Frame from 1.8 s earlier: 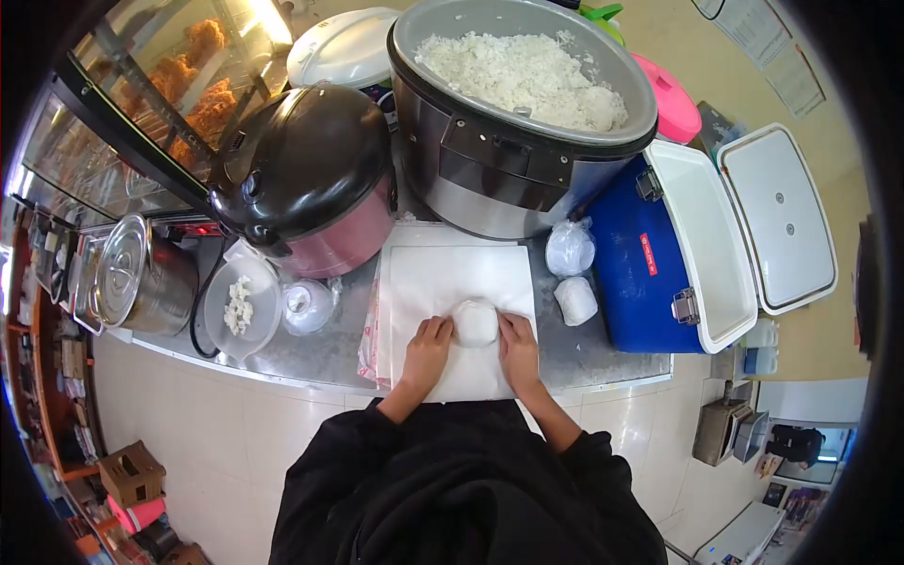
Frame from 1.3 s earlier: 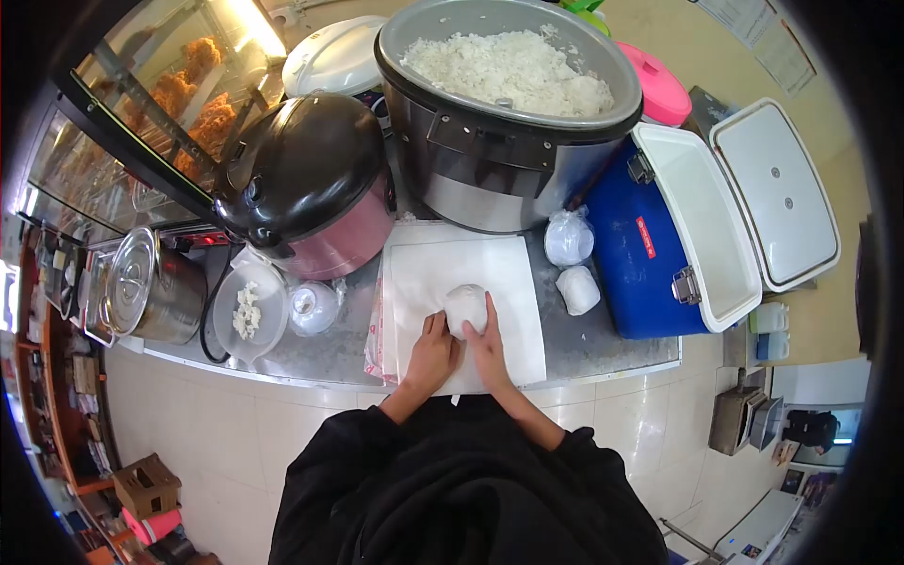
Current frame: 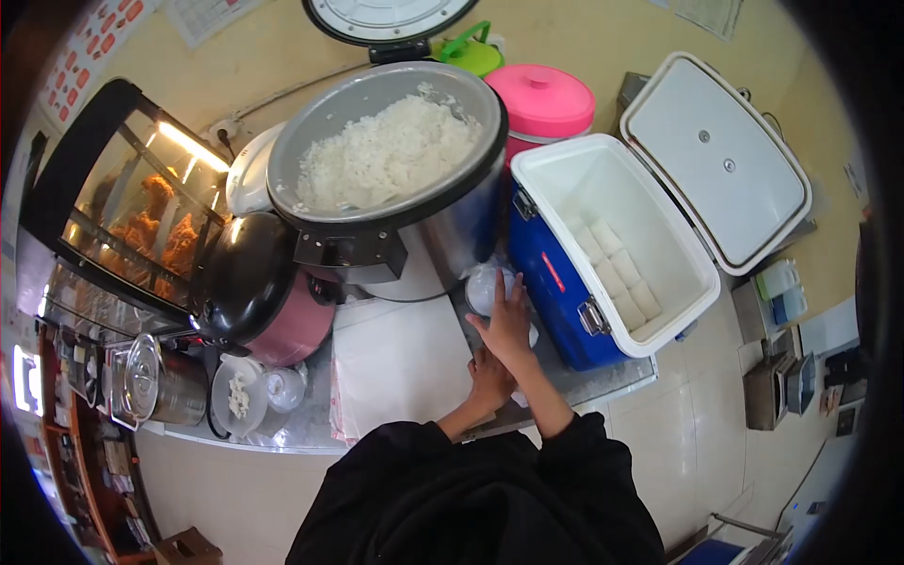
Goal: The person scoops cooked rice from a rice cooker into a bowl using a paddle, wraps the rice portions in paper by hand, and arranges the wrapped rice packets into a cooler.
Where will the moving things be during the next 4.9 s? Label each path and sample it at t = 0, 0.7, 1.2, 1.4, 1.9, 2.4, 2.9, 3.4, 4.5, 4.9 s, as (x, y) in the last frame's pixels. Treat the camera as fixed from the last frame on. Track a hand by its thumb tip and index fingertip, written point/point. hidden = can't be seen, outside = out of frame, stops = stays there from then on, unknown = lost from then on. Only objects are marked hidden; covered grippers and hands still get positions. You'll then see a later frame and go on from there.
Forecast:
paper-wrapped rice packet: (520, 395) (517, 376) (517, 376) (517, 376) (517, 376) (517, 376) (517, 376) (517, 376) (517, 376) hidden
plastic-covered white bowl: (487, 288) (429, 352) (324, 336) (303, 326) (297, 319) (296, 321) (295, 319) (259, 312) (216, 260) (216, 277)
white rice paddle: (362, 198) (362, 198) (349, 199) (365, 174) (418, 136) (441, 180) (440, 197) (410, 203) (461, 128) (462, 155)
left hand: (519, 380)/(506, 344) (390, 323)/(435, 321) (267, 351)/(321, 308) (247, 354)/(295, 296) (247, 346)/(292, 294) (252, 332)/(290, 290) (251, 320)/(282, 282) (219, 326)/(235, 284) (178, 298)/(192, 259) (189, 320)/(195, 278)
right hand: (475, 315)/(503, 271) (435, 325)/(438, 290) (338, 200)/(336, 190) (352, 146)/(349, 138) (407, 110)/(406, 113) (426, 158)/(431, 159) (426, 174)/(432, 175) (392, 183)/(403, 186) (458, 103)/(461, 105) (453, 134)/(457, 135)

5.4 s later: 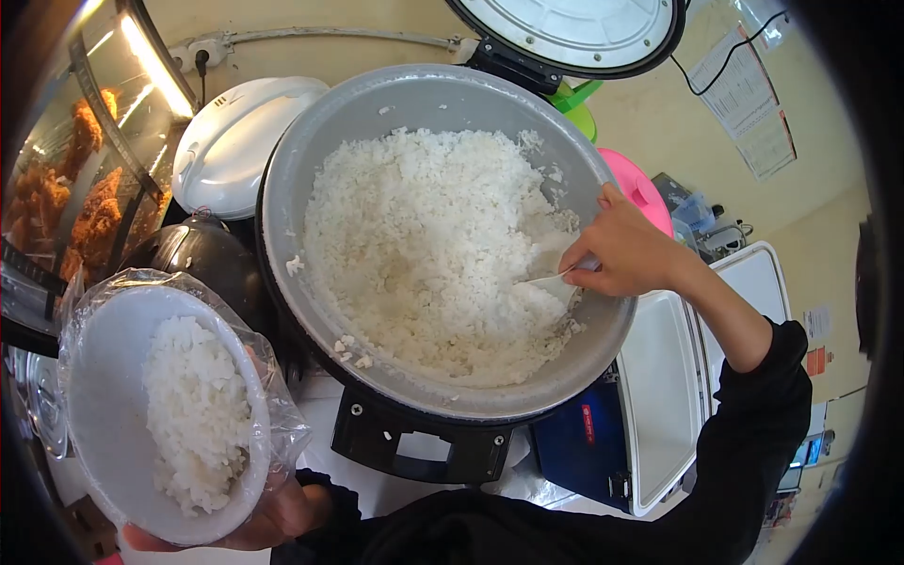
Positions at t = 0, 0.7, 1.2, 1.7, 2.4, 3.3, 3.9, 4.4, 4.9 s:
plastic-covered white bowl: hidden hidden hidden hidden (380, 292) (391, 368) (149, 414) (157, 390) (289, 347)
white rice paddle: (551, 280) (514, 245) (475, 304) (478, 307) (450, 179) (472, 267) (437, 264) (431, 307) (535, 86)
right hand: (575, 279)/(569, 274) (538, 229)/(539, 228) (493, 302)/(488, 299) (492, 309)/(484, 301) (638, 205)/(611, 161) (706, 263)/(700, 243) (466, 245)/(467, 243) (454, 295)/(448, 293) (618, 150)/(595, 116)

